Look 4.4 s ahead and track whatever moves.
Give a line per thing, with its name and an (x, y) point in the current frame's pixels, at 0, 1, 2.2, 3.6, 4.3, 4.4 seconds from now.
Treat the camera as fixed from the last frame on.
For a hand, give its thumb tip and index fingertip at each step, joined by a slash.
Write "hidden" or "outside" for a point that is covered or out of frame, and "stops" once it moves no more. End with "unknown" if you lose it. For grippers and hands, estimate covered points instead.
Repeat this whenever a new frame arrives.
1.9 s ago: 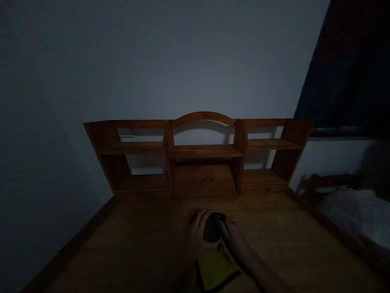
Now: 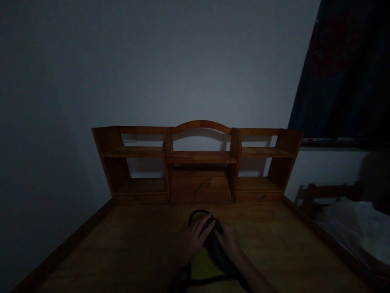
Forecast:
small glass jar: (211, 232) (207, 229) (201, 225) stops
left hand: (201, 237)/(214, 222) (202, 241)/(212, 217) (202, 235)/(197, 208) (204, 236)/(201, 212) stops

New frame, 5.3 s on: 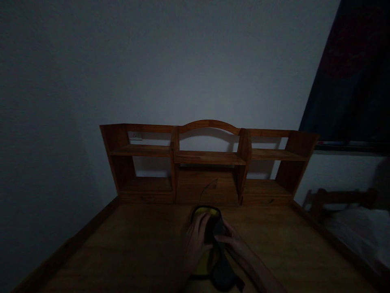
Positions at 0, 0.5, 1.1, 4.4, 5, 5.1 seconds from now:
yellow and gray cleaning cloth: (217, 251) (218, 253) (219, 253) (220, 263) stops
left hand: (207, 243)/(210, 215) (207, 239)/(213, 218) (211, 238)/(206, 215) (213, 250)/(216, 219) stops
right hand: (217, 239)/(216, 217) (220, 229)/(217, 222) (220, 224)/(218, 224) (218, 228)/(216, 221) (218, 235)/(215, 225) (218, 235)/(216, 222)

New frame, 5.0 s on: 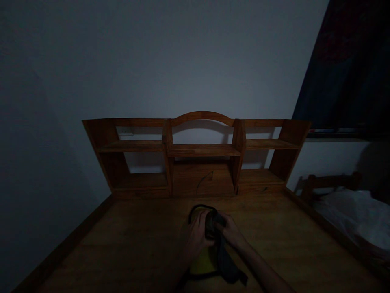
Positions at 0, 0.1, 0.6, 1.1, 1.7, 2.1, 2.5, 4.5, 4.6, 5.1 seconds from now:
small glass jar: (210, 226) (211, 226) (209, 226) (210, 227) (210, 222) (212, 224) (211, 223) (210, 220) (210, 219) (208, 217)
yellow and gray cleaning cloth: (218, 249) (218, 249) (217, 249) (217, 248) (218, 243) (218, 243) (218, 241) (219, 237) stops
left hand: (210, 238)/(211, 212) (210, 238)/(210, 210) (210, 236)/(208, 210) (212, 235)/(209, 211) (214, 233)/(206, 207) (216, 234)/(210, 207) (216, 234)/(210, 207) (210, 228)/(209, 207) (210, 228)/(210, 208) (210, 223)/(205, 204)
right hand: (214, 224)/(211, 216) (215, 225)/(212, 212) (213, 220)/(215, 220) (216, 226)/(212, 217) (223, 216)/(216, 212) (225, 213)/(218, 210) (222, 219)/(219, 210) (225, 216)/(221, 214) (224, 218)/(220, 211) (222, 220)/(219, 212)

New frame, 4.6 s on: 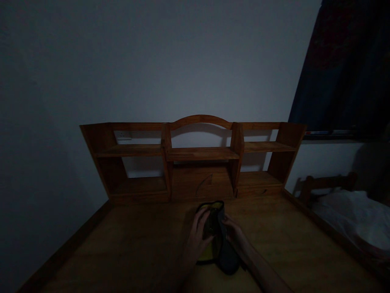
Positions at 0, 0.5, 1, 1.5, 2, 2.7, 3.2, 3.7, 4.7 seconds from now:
small glass jar: (210, 224) (208, 222) (210, 221) (211, 223) (211, 224) (213, 232) (214, 232) (210, 226) (210, 227)
left hand: (210, 233)/(210, 212) (210, 228)/(204, 208) (210, 229)/(206, 208) (212, 231)/(208, 209) (213, 233)/(208, 210) (214, 244)/(214, 216) (217, 247)/(213, 215) (214, 236)/(206, 210) (215, 238)/(207, 211)
right hand: (224, 222)/(220, 215) (222, 224)/(219, 216) (222, 219)/(218, 215) (222, 221)/(218, 213) (221, 221)/(218, 214) (219, 223)/(216, 216) (221, 221)/(218, 225) (222, 221)/(217, 215) (222, 221)/(217, 216)

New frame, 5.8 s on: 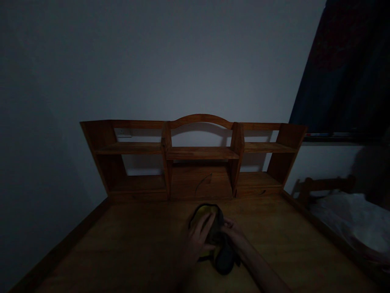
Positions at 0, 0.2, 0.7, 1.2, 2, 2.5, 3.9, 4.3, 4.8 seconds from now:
small glass jar: (213, 231) (214, 232) (213, 230) (209, 223) (208, 222) (208, 223) (209, 224) (211, 228) (213, 230)
left hand: (212, 248)/(214, 215) (214, 251)/(217, 217) (215, 243)/(209, 214) (213, 235)/(205, 210) (213, 233)/(204, 209) (213, 233)/(204, 209) (212, 235)/(206, 210) (211, 242)/(210, 213) (211, 245)/(215, 215)
right hand: (217, 227)/(215, 219) (216, 228)/(214, 220) (219, 220)/(217, 222) (222, 221)/(219, 219) (220, 220)/(216, 217) (220, 221)/(215, 216) (220, 220)/(216, 217) (217, 226)/(215, 216) (216, 227)/(215, 217)

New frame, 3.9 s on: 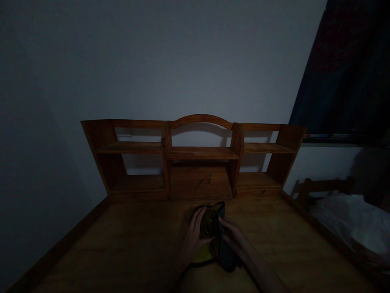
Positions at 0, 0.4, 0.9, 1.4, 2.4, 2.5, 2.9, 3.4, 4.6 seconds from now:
small glass jar: (208, 224) (210, 228) (212, 230) (210, 225) (207, 222) (208, 222) (209, 224) (211, 229) (213, 231)
left hand: (212, 235)/(206, 209) (210, 242)/(210, 213) (210, 245)/(214, 215) (212, 239)/(206, 210) (211, 234)/(203, 208) (211, 235)/(203, 208) (212, 238)/(205, 210) (214, 244)/(209, 211) (214, 246)/(213, 215)
right hand: (219, 220)/(215, 217) (217, 226)/(214, 216) (215, 227)/(215, 217) unknown

